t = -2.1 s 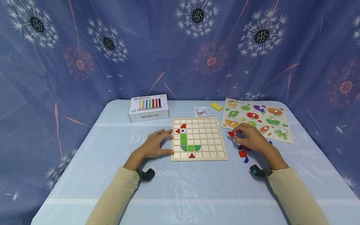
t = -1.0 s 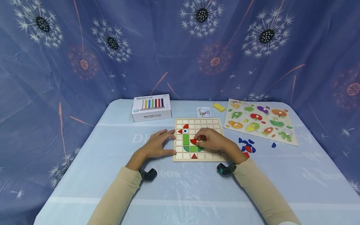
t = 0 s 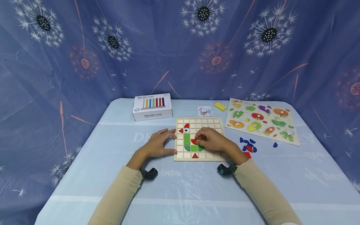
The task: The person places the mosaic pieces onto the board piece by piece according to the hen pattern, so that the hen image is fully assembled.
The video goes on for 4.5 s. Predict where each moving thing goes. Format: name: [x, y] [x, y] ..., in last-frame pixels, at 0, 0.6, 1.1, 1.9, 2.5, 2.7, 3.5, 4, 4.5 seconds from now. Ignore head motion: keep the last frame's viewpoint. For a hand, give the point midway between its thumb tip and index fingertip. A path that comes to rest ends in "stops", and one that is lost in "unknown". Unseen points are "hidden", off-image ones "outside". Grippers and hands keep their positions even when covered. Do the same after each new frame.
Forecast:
red square mosaic piece: [247, 155] [247, 155] [247, 155] [246, 152] [246, 152] [246, 152] [247, 147] [237, 143] [208, 136]
right hand: [196, 142] [198, 141] [231, 143] [251, 154] [251, 155] [251, 155] [250, 152] [240, 146] [210, 139]

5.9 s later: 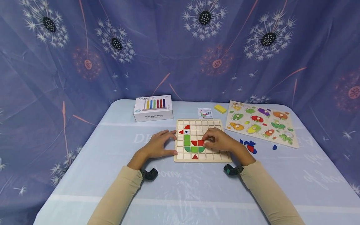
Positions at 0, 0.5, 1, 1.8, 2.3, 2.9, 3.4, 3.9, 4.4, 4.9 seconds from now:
red quarter-circle mosaic piece: [250, 149] [250, 149] [250, 149] [250, 149] [250, 148] [250, 148] [248, 148] [249, 149] [248, 146] [231, 142]
right hand: [203, 144] [203, 144] [203, 145] [221, 142] [253, 152] [251, 150] [249, 152] [250, 153] [248, 150] [230, 145]

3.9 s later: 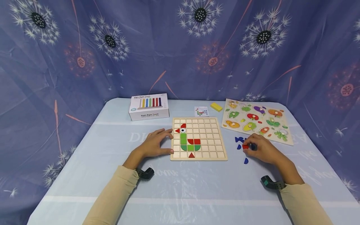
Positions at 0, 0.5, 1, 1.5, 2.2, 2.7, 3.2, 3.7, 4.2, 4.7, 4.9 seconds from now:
red quarter-circle mosaic piece: [245, 147] [244, 144] [227, 140] [205, 139] stops
right hand: [246, 151] [244, 148] [226, 143] [204, 143] [203, 144] [203, 143] [204, 143] [207, 141] [250, 143] [271, 146] [272, 146]

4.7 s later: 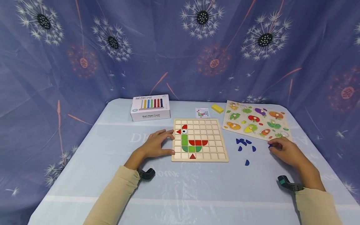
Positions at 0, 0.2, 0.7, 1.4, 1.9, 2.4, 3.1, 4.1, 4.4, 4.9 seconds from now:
blue semicircle mosaic piece: [271, 146] [271, 146] [271, 146] [269, 146] [262, 143] [242, 131] [205, 136] stops
right hand: [272, 147] [273, 147] [273, 149] [271, 149] [264, 145] [243, 134] [205, 138] stops

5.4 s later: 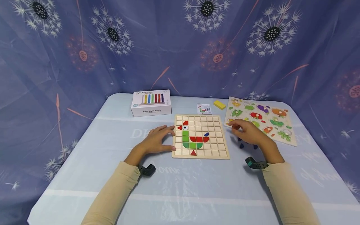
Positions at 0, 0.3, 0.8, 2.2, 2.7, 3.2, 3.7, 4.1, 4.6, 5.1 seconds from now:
blue semicircle mosaic piece: hidden hidden [250, 139] [249, 138] [244, 136] [228, 130] [216, 128] [211, 128] stops
right hand: [232, 129] [249, 138] [252, 141] [252, 140] [246, 137] [231, 131] [218, 129] [212, 129] stops

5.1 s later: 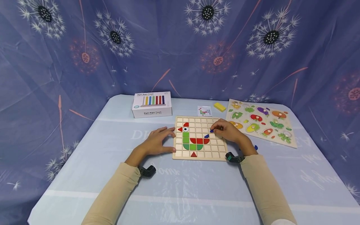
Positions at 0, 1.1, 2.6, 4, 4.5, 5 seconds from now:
blue semicircle mosaic piece: hidden hidden [248, 140] [248, 141] [242, 140] [222, 135]
right hand: [213, 130] [235, 134] [250, 143] [251, 144] [245, 143] [224, 139]

